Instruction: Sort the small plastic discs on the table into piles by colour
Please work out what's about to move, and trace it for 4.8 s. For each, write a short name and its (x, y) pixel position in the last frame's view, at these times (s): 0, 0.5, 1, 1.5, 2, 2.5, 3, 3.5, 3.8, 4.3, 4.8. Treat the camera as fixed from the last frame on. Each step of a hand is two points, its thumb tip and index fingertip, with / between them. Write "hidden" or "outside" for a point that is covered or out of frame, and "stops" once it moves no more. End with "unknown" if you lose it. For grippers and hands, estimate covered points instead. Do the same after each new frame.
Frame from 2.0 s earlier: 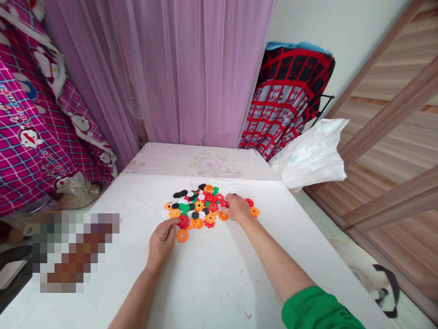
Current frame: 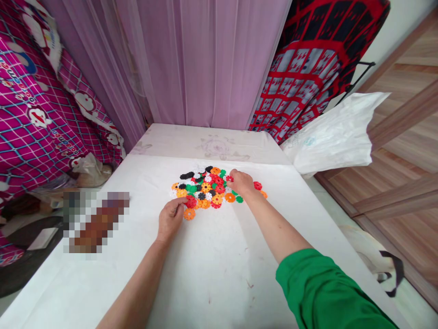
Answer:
red plastic disc: (229, 178) (262, 180) (260, 182) (256, 184) (256, 185) (256, 185) (256, 185) (256, 185) (256, 185) hidden hidden
red plastic disc: hidden hidden hidden (219, 181) (219, 181) (219, 181) (220, 179) (219, 179) (219, 179) (236, 174) (256, 182)
left hand: (181, 205)/(187, 201) (180, 205)/(186, 200) (180, 204)/(184, 200) (180, 204)/(184, 201) (183, 195)/(184, 187) (188, 191)/(186, 184) (187, 191)/(185, 184) (187, 190)/(186, 184) (187, 190)/(186, 185) (190, 192)/(190, 185) (190, 188)/(190, 181)
right hand: (229, 182)/(231, 176) (260, 183)/(262, 179) (261, 185)/(262, 181) (257, 185)/(258, 182) (228, 184)/(224, 179) (223, 183)/(221, 175) (221, 183)/(219, 178) (225, 182)/(222, 177) (218, 184)/(216, 177) (236, 178)/(235, 175) (256, 185)/(254, 181)

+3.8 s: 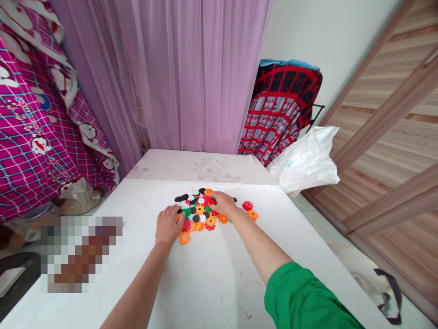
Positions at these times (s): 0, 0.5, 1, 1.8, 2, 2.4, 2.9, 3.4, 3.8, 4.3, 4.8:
red plastic disc: (213, 201) (229, 195) (248, 203) (247, 203) (247, 203) (247, 205) (247, 205) hidden hidden hidden hidden
red plastic disc: hidden (215, 212) (215, 212) (215, 212) (215, 212) (216, 211) (214, 211) (248, 200) (248, 203) stops
right hand: (212, 206)/(210, 199) (229, 200)/(228, 196) (248, 205)/(246, 202) (246, 206)/(245, 201) (243, 204)/(243, 197) (219, 216)/(214, 208) (213, 216)/(214, 211) (248, 204)/(249, 202) (248, 206)/(250, 206) (230, 205)/(225, 204) (211, 206)/(209, 200)

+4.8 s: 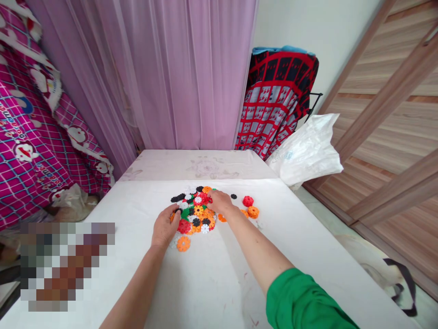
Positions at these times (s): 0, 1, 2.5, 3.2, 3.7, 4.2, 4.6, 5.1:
red plastic disc: (209, 199) (237, 203) (237, 204) hidden hidden hidden hidden hidden
red plastic disc: hidden hidden (212, 208) (238, 202) (237, 202) (236, 202) hidden hidden
right hand: (210, 205)/(208, 199) (239, 204)/(235, 198) (214, 212)/(212, 207) (244, 196)/(239, 196) (238, 205)/(237, 202) (238, 205)/(236, 203) (231, 213)/(226, 210) (236, 211)/(231, 213)

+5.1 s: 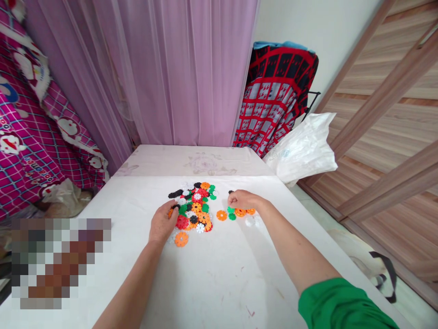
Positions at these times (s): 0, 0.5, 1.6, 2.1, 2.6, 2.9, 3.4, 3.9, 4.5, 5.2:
small green plastic disc: (231, 210) (231, 214) (232, 213) (231, 211) (219, 201) stops
orange plastic disc: (222, 215) (222, 215) (222, 215) (222, 215) (222, 215) (222, 215) (221, 216) (223, 211) (240, 202) (240, 210)
right hand: (233, 207)/(229, 208) (234, 213)/(228, 210) (233, 212)/(230, 212) (234, 215)/(230, 212) (221, 205)/(218, 202) (222, 202)/(218, 198) (222, 221)/(222, 214) (222, 215)/(221, 212) (241, 202)/(237, 202) (240, 208)/(236, 204)

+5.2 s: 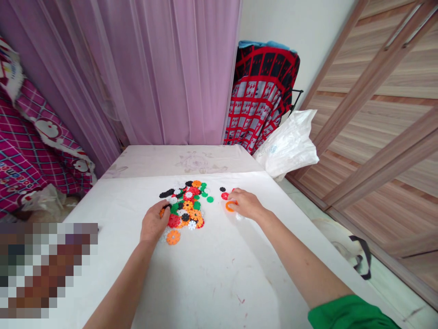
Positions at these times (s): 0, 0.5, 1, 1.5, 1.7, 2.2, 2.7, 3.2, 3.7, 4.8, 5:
orange plastic disc: hidden (197, 215) (198, 215) (209, 205) (232, 200) (232, 204) (232, 205) (232, 205) hidden hidden hidden
orange plastic disc: hidden hidden hidden (200, 221) (200, 221) (200, 221) (200, 222) (208, 217) (224, 207) (230, 206) (231, 205)
black plastic disc: hidden hidden hidden (194, 219) (194, 219) (194, 219) (194, 219) (203, 217) (214, 211) (203, 215) (203, 213)
right hand: (231, 204)/(227, 200) (231, 207)/(228, 204) (200, 218)/(199, 212) (208, 209)/(209, 202) (232, 203)/(232, 197) (234, 206)/(231, 201) (198, 228)/(198, 220) (209, 223)/(205, 211) (227, 212)/(223, 199) (217, 213)/(213, 208) (206, 218)/(204, 212)

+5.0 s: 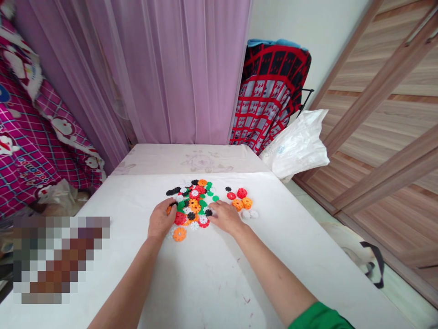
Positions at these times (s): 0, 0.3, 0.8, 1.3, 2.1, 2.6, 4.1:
black plastic disc: (208, 212) (209, 213) (229, 186) stops
right hand: (211, 216)/(209, 211) (209, 217)/(207, 212) (230, 188)/(229, 181) (230, 190)/(228, 183) (225, 187)/(230, 186) (224, 188)/(226, 186) (230, 191)/(230, 188)

